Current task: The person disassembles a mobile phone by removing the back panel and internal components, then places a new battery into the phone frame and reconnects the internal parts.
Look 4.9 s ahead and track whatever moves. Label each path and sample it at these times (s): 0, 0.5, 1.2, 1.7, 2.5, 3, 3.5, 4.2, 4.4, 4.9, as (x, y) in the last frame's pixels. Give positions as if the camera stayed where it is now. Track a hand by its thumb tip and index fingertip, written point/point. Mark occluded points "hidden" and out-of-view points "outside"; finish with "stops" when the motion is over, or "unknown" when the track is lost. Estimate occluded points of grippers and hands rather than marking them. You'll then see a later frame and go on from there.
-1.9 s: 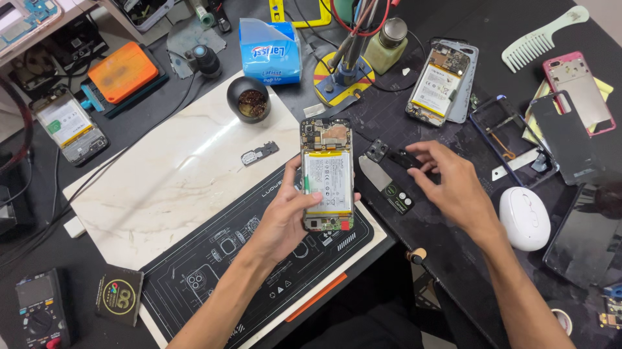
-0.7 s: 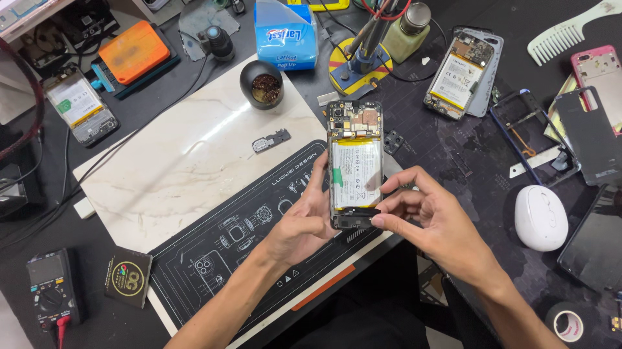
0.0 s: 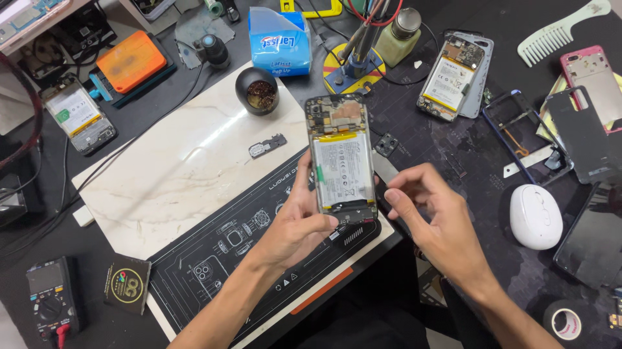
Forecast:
opened phone with white battery and green tab: (341, 160) (337, 156) (339, 157) (341, 157) (341, 156) (345, 171) (356, 185) (349, 172) (341, 161) (337, 158)
small black speaker module: (350, 213) (346, 212) (348, 212) (350, 212) (350, 212) (383, 253) (383, 254) (384, 202) (400, 183) (424, 167)
left hand: (336, 226)/(327, 142) (332, 222)/(322, 137) (338, 224)/(323, 138) (341, 220)/(326, 140) (326, 187)/(331, 140) (310, 169)/(339, 146) (321, 188)/(323, 135) (315, 192)/(319, 149) (341, 230)/(317, 139) (346, 229)/(310, 133)
right hand: (386, 199)/(391, 191) (369, 216)/(371, 224) (368, 215)/(370, 223) (368, 212)/(373, 223) (374, 223)/(378, 215) (403, 251)/(416, 261) (405, 255)/(410, 268) (409, 213)/(412, 204) (426, 199)/(426, 189) (448, 184)/(450, 178)

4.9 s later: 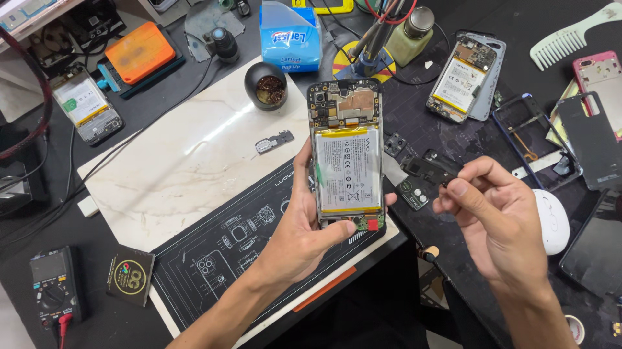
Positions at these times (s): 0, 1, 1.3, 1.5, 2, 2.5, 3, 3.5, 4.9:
small black speaker module: (433, 169) (362, 217) (360, 219) (361, 220) (367, 214) (366, 213) (362, 212) (364, 212) (357, 214)
left hand: (354, 227)/(321, 131) (327, 247)/(329, 135) (334, 245)/(331, 138) (340, 244)/(333, 139) (356, 228)/(335, 141) (355, 224)/(335, 137) (353, 226)/(336, 138) (356, 221)/(337, 139) (339, 183)/(336, 146)
right hand: (458, 186)/(460, 180) (395, 218)/(394, 215) (392, 220)/(390, 216) (389, 222)/(389, 217) (405, 194)/(406, 200) (378, 217)/(370, 229) (375, 217)/(368, 229) (379, 213)/(362, 219) (377, 215)/(370, 228)

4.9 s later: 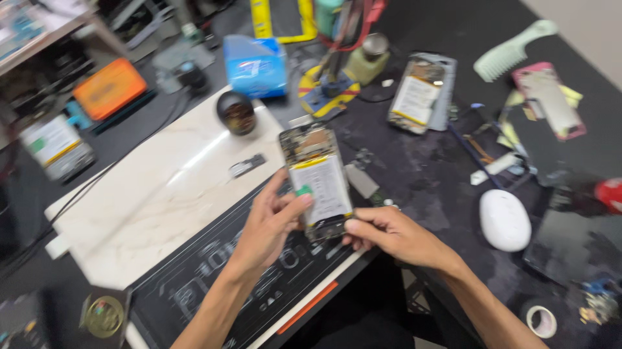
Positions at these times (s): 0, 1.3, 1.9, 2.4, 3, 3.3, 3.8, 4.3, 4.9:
opened phone with white battery and green tab: (317, 182) (355, 195) (324, 210) (324, 212) (326, 209) (326, 209) (329, 209) (338, 207) (340, 208)
small black speaker module: (329, 229) (360, 240) (341, 250) hidden hidden hidden hidden hidden hidden
blue phone midframe: (493, 148) (500, 120) (342, 196) (328, 192) (326, 196) (326, 196) (327, 195) stops
left hand: (308, 201)/(304, 165) (349, 202)/(352, 167) (326, 222)/(312, 182) (328, 226)/(311, 181) (328, 225)/(313, 181) (327, 224)/(314, 181) (329, 226)/(318, 181) (337, 225)/(315, 180) (335, 230)/(328, 182)
right hand: (348, 227)/(345, 241) (487, 161)/(518, 114) (351, 229)/(345, 193) (338, 235)/(331, 200) (337, 239)/(328, 203) (336, 241)/(329, 202) (337, 240)/(330, 202) (335, 251)/(327, 205) (336, 248)/(330, 205)

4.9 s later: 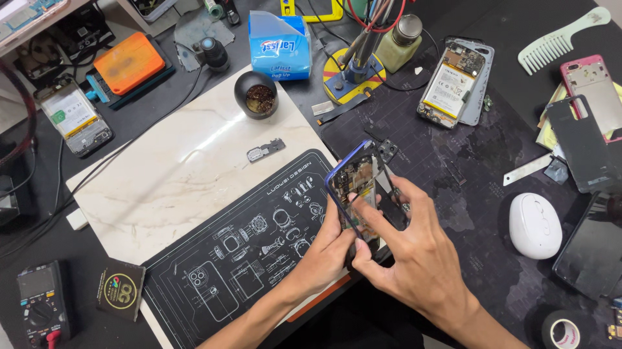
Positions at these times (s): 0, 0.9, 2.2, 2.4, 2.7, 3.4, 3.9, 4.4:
opened phone with white battery and green tab: (363, 205) (352, 213) (352, 204) (353, 206) (352, 207) (399, 211) (431, 233) (434, 230)
small black speaker module: hidden (356, 259) hidden hidden hidden hidden (428, 277) (431, 275)
blue phone midframe: (362, 196) (370, 194) (350, 201) (352, 201) (358, 201) (374, 226) (384, 228) (386, 225)
black phone back panel: (581, 143) (581, 143) (581, 143) (581, 143) (581, 143) (581, 143) (584, 151) (565, 149)
left hand: (355, 227)/(352, 176) (352, 229)/(333, 167) (328, 203)/(343, 176) (327, 200)/(343, 178) (337, 218)/(344, 173) (377, 228)/(386, 200) (406, 229)/(431, 192) (408, 228)/(432, 199)
right hand: (358, 247)/(356, 202) (362, 240)/(351, 195) (349, 240)/(373, 188) (345, 244)/(370, 196) (362, 250)/(366, 209) (407, 238)/(397, 208) (575, 182)/outside (575, 199)/(618, 159)

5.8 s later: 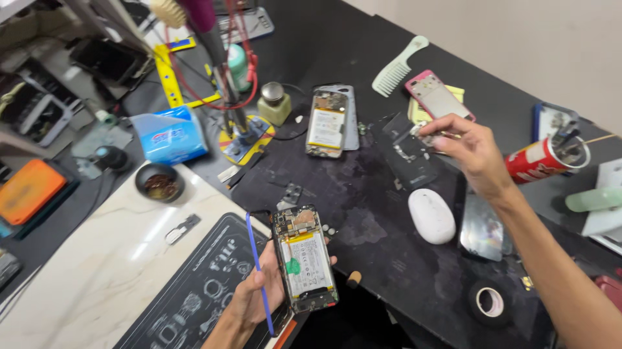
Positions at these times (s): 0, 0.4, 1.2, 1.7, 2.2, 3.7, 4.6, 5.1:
opened phone with white battery and green tab: (305, 259) (279, 259) (278, 257) (287, 266) (291, 270) (277, 260) (280, 259) (286, 259)
small black speaker module: (315, 300) (292, 297) (289, 294) (291, 307) (293, 313) (289, 298) (291, 298) (297, 298)
blue phone midframe: (260, 272) (241, 277) (255, 277) (258, 285) (260, 288) (251, 278) (256, 277) (264, 274)
black motherboard cover plate: (412, 143) (307, 166) (291, 217) (328, 205) (313, 210) (276, 226) stops
left hand: (262, 275)/(304, 221) (240, 283)/(280, 222) (257, 286)/(278, 224) (257, 299)/(294, 230) (259, 301)/(301, 235) (250, 284)/(282, 226) (259, 284)/(281, 225) (264, 286)/(270, 224)
right hand: (433, 146)/(426, 134) (319, 180)/(315, 149) (306, 209)/(294, 193) (314, 193)/(314, 204) (294, 218)/(304, 224) (294, 211)/(288, 203) (289, 211)/(293, 201) (267, 231)/(271, 214)

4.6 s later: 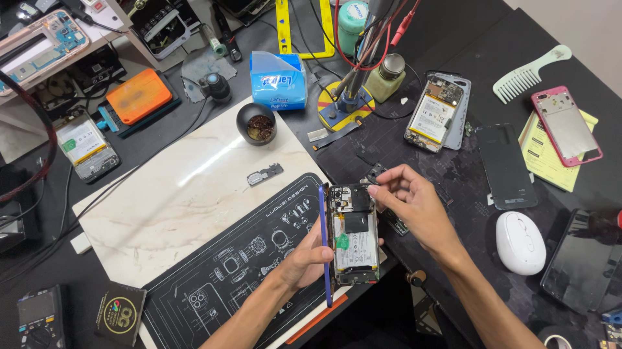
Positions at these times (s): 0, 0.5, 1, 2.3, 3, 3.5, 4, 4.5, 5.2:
opened phone with white battery and green tab: (355, 236) (356, 237) (356, 237) (348, 232) (320, 210) (309, 222) (312, 228) (316, 231) (310, 224)
small black speaker module: (357, 276) (358, 278) (358, 277) (351, 274) (329, 252) (318, 261) (318, 251) hidden hidden
blue phone midframe: (327, 244) (331, 244) (331, 245) (356, 237) (320, 210) (310, 223) (312, 231) (317, 237) (311, 232)
black motherboard cover plate: (352, 201) (356, 201) (355, 200) (345, 197) (311, 174) (298, 187) (301, 204) hidden hidden
left hand: (335, 252)/(358, 202) (336, 255)/(342, 198) (336, 253)/(347, 195) (332, 222)/(343, 194) (290, 189)/(305, 171) (278, 200)/(301, 194) (276, 232)/(286, 224) (308, 248)/(311, 224) (295, 243)/(300, 227)
right hand: (372, 192)/(376, 183) (345, 204)/(350, 189) (346, 207)/(352, 190) (369, 183)/(353, 182) (340, 231)/(340, 190) (338, 250)/(330, 245) (345, 245)/(331, 235) (337, 233)/(323, 218) (324, 240)/(323, 215)

